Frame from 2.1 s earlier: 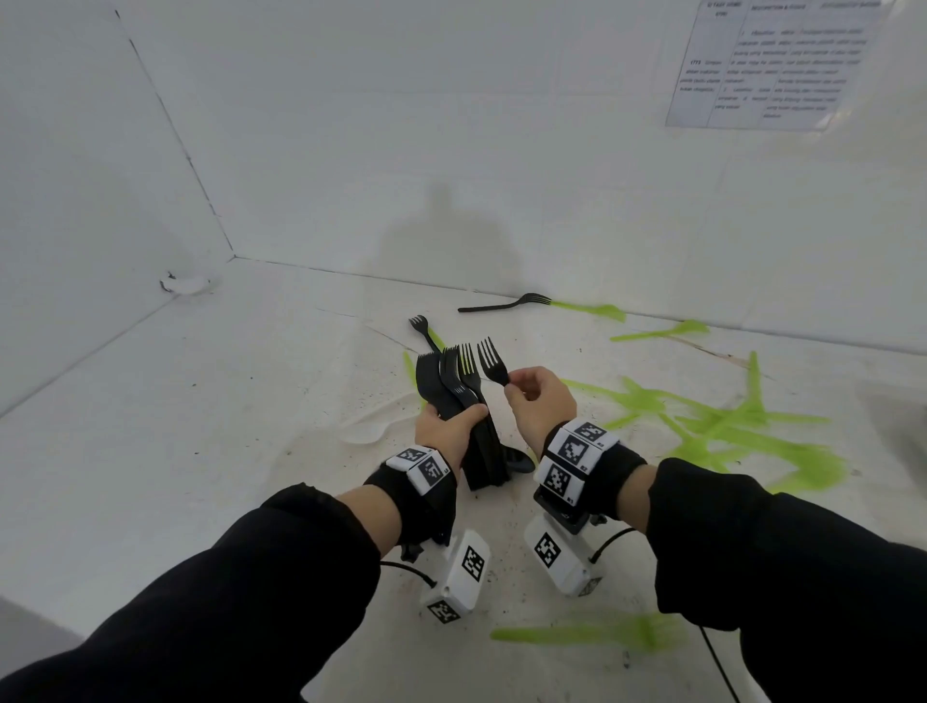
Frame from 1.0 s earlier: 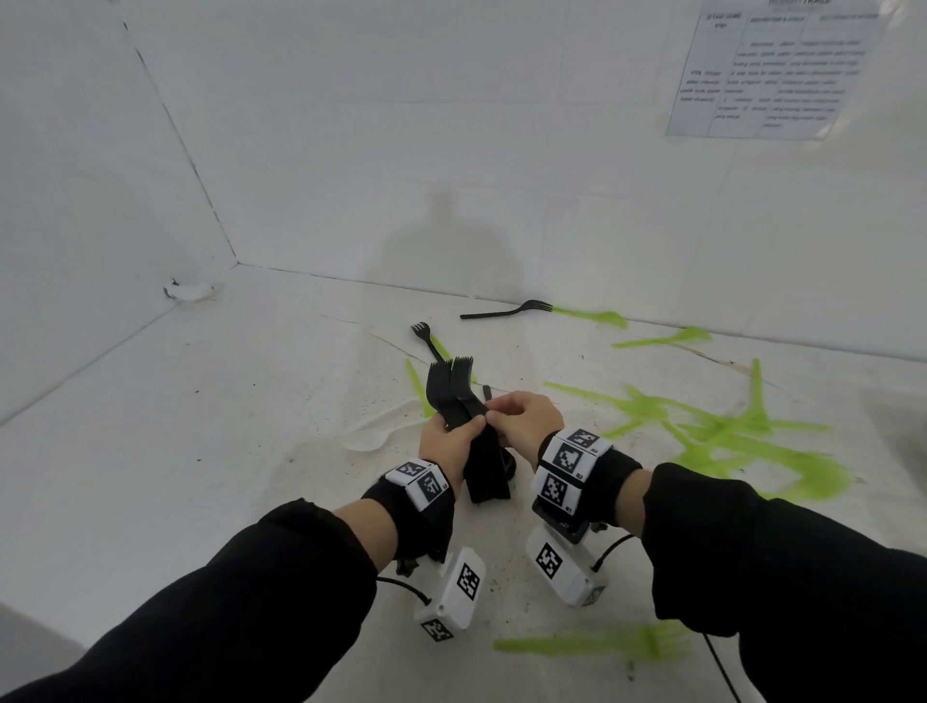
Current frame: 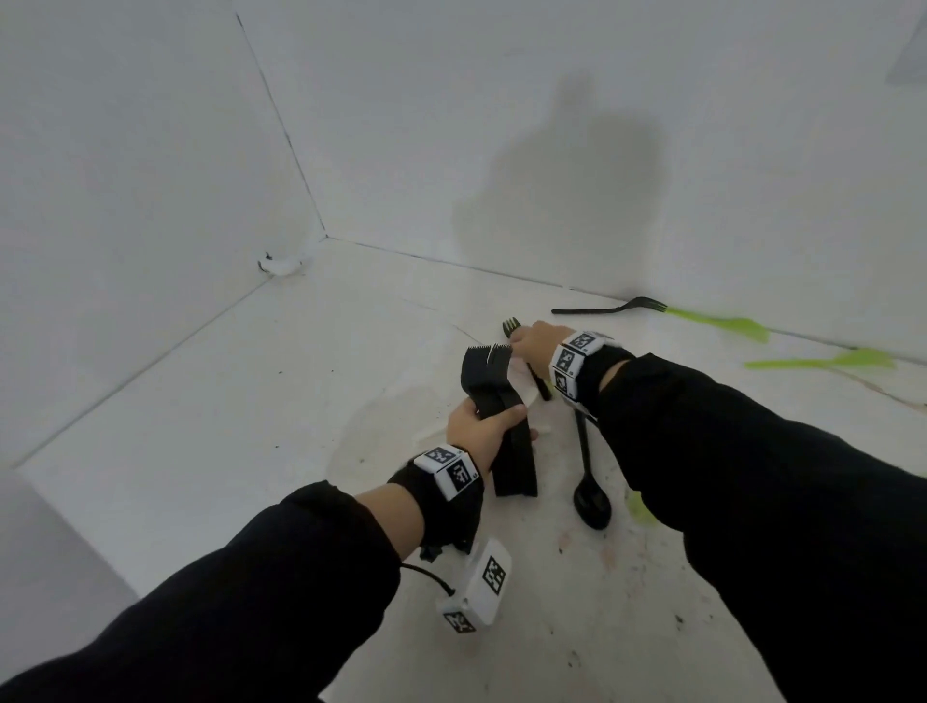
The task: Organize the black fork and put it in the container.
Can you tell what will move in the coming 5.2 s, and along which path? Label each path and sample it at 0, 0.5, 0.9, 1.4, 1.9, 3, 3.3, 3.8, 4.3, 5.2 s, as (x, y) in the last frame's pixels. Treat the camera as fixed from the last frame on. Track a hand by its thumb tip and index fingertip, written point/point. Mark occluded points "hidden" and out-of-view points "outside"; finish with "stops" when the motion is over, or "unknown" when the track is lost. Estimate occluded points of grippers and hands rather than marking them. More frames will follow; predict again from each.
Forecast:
stack of black plastic forks: (501, 419) (508, 418) (509, 412) (526, 413) (614, 478) outside outside outside outside outside
black plastic fork: (527, 357) (552, 325) (598, 317) (600, 340) (657, 480) outside hidden hidden hidden hidden
black plastic fork: (610, 309) (610, 309) (602, 315) (602, 343) (653, 470) outside hidden hidden hidden hidden
left hand: (525, 413)/(512, 405) (532, 413)/(521, 407) (532, 405)/(522, 400) (551, 408)/(539, 402) (636, 466)/(630, 458) outside outside outside outside outside
right hand: (523, 371)/(511, 356) (548, 327)/(552, 318) (595, 318)/(597, 314) (593, 343)/(604, 336) (628, 475)/(652, 483) outside outside outside outside outside

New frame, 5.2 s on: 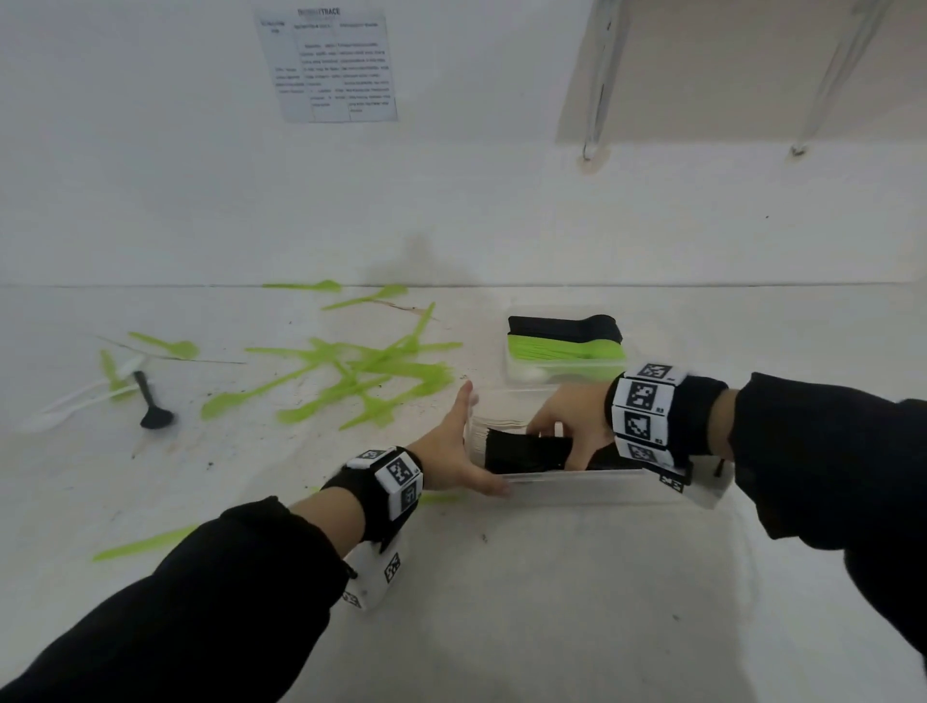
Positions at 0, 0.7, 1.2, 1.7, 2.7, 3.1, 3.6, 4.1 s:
stack of black plastic forks: (558, 454) (574, 453) (574, 456) (590, 461) (599, 465) stops
right hand: (562, 472)/(527, 447) (602, 456)/(554, 443) (588, 465)/(545, 439) (584, 446)/(558, 432) (607, 453)/(598, 433) (597, 450)/(580, 433) (603, 443)/(590, 431) (619, 452)/(605, 437)

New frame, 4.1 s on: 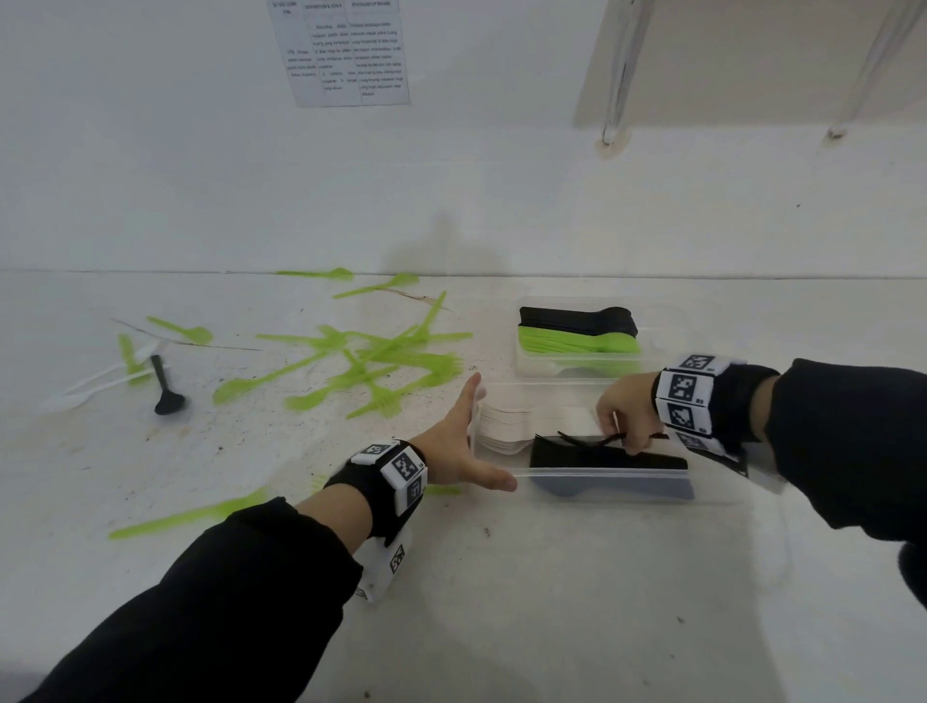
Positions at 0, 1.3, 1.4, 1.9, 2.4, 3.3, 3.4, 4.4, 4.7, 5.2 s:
stack of black plastic forks: (608, 462) (608, 462) (608, 462) (608, 462) (608, 462) (600, 460) (600, 457) (574, 448) (586, 456) (582, 451)
black plastic fork: (616, 438) (623, 436) (620, 437) (591, 393) (552, 406) stops
right hand: (630, 449)/(615, 433) (626, 447)/(615, 437) (626, 443)/(620, 440) (575, 397)/(564, 383) (539, 411)/(527, 390) (590, 472)/(577, 447) (591, 472)/(581, 447) (557, 465)/(535, 433) (572, 471)/(547, 451) (570, 464)/(545, 441)

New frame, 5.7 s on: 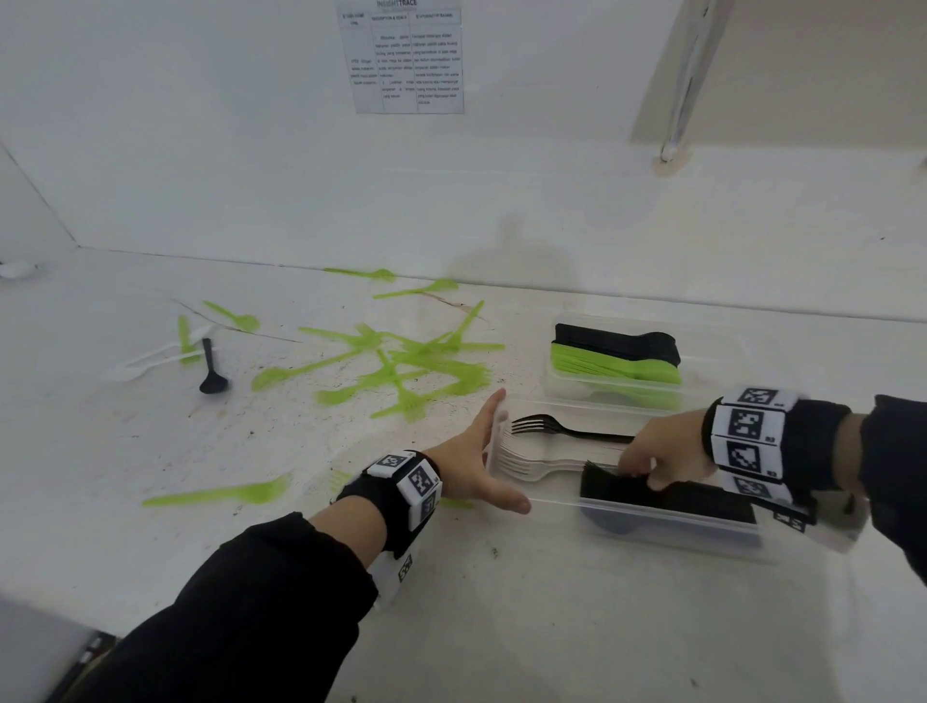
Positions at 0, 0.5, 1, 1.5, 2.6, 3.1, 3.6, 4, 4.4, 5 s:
stack of black plastic forks: (666, 500) (671, 507) (671, 507) (671, 507) (670, 507) (593, 491) (568, 481) stops
black plastic fork: (582, 433) (582, 433) (582, 433) (582, 433) (582, 433) (582, 433) (582, 433) (559, 420) (552, 419) (558, 430)
small bunch of black plastic forks: hidden (666, 469) (602, 434) (587, 434) (584, 442) (584, 442) (543, 427) (555, 430) (550, 423) (554, 432)
right hand: (645, 482)/(616, 472) (664, 451)/(636, 451) (594, 427)/(569, 431) (579, 435)/(561, 424) (659, 531)/(635, 477) (576, 491)/(563, 470) (568, 484)/(559, 458) (596, 455)/(585, 427) (581, 442)/(581, 423) (582, 438)/(579, 426)

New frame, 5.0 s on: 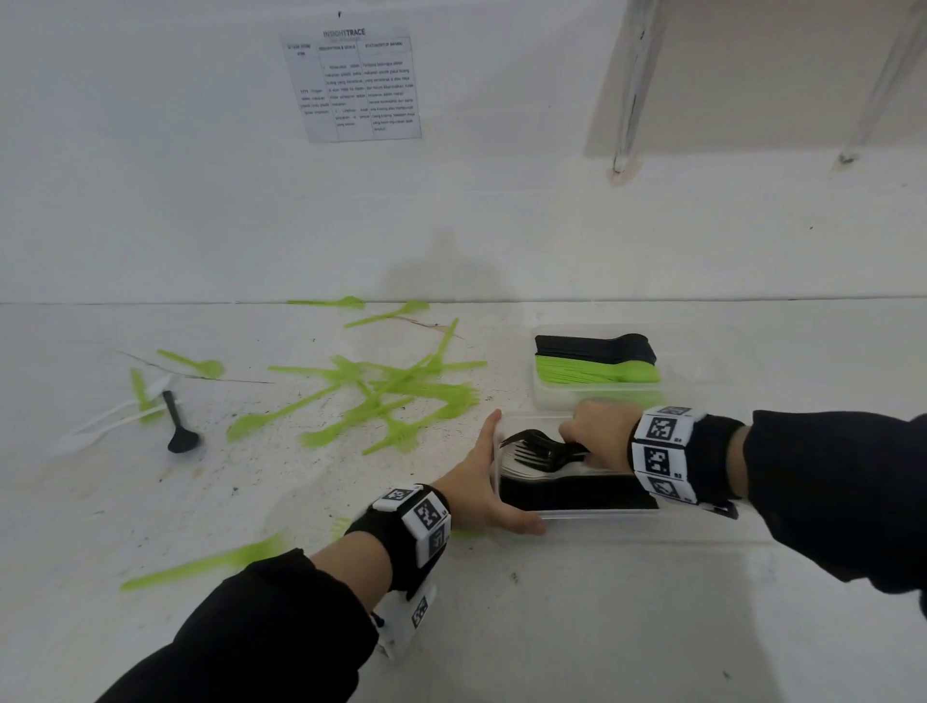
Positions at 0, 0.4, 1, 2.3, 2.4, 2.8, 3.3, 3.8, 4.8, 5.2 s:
black plastic fork: (568, 448) (578, 421) (560, 361) (566, 378) (566, 379) (557, 385) (551, 389) (553, 393) (554, 395) hidden
small bunch of black plastic forks: (572, 454) (582, 422) (569, 366) (553, 398) (553, 398) (556, 397) (550, 394) stops
left hand: (546, 525)/(493, 408) (551, 504)/(497, 410) (570, 369)/(583, 363) (543, 387)/(559, 371) (544, 386)/(557, 370) (550, 384)/(562, 377) (542, 386)/(558, 380) (544, 385)/(557, 378) (536, 387)/(551, 386) (544, 385)/(563, 381)
right hand: (580, 447)/(574, 435) (583, 426)/(582, 422) (565, 382)/(562, 357) (552, 387)/(535, 374) (554, 387)/(535, 376) (549, 385)/(532, 377) (554, 384)/(539, 376) (560, 390)/(551, 372) (557, 397)/(549, 382) (543, 403)/(540, 391)

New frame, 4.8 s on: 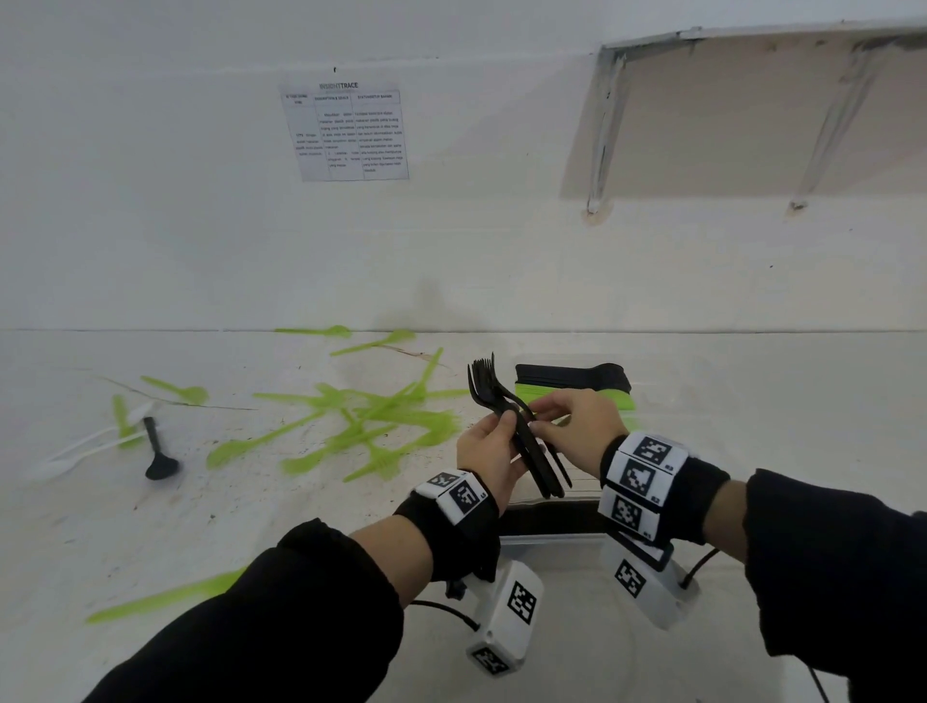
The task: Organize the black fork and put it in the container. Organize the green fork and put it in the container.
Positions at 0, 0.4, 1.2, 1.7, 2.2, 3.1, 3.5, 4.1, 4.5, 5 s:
small bunch of black plastic forks: (517, 426) (520, 424) (537, 426) (553, 459) (541, 471) (536, 473) (536, 473) (536, 473) (536, 473) hidden
green plastic fork: (171, 596) (171, 596) (171, 596) (171, 596) (171, 596) (171, 596) (163, 623) outside outside (16, 365)
green plastic fork: hidden hidden hidden (414, 553) (414, 553) (414, 553) (337, 577) (323, 420) (305, 404) (219, 358)
left hand: (513, 414)/(527, 413) (521, 411)/(538, 408) (550, 429)/(547, 405) (505, 525)/(470, 425) (513, 543)/(480, 428) (401, 451)/(403, 431) (217, 589)/(220, 554) (214, 469)/(225, 486) (238, 439)/(256, 443) (307, 404)/(325, 410)
right hand: (533, 423)/(526, 409) (520, 429)/(516, 418) (556, 423)/(544, 413) (572, 454)/(566, 451) (558, 459)/(550, 454) (490, 426)/(499, 434) (367, 549)/(363, 526) (353, 456)/(384, 424) (368, 424)/(381, 411) (308, 368)/(313, 374)

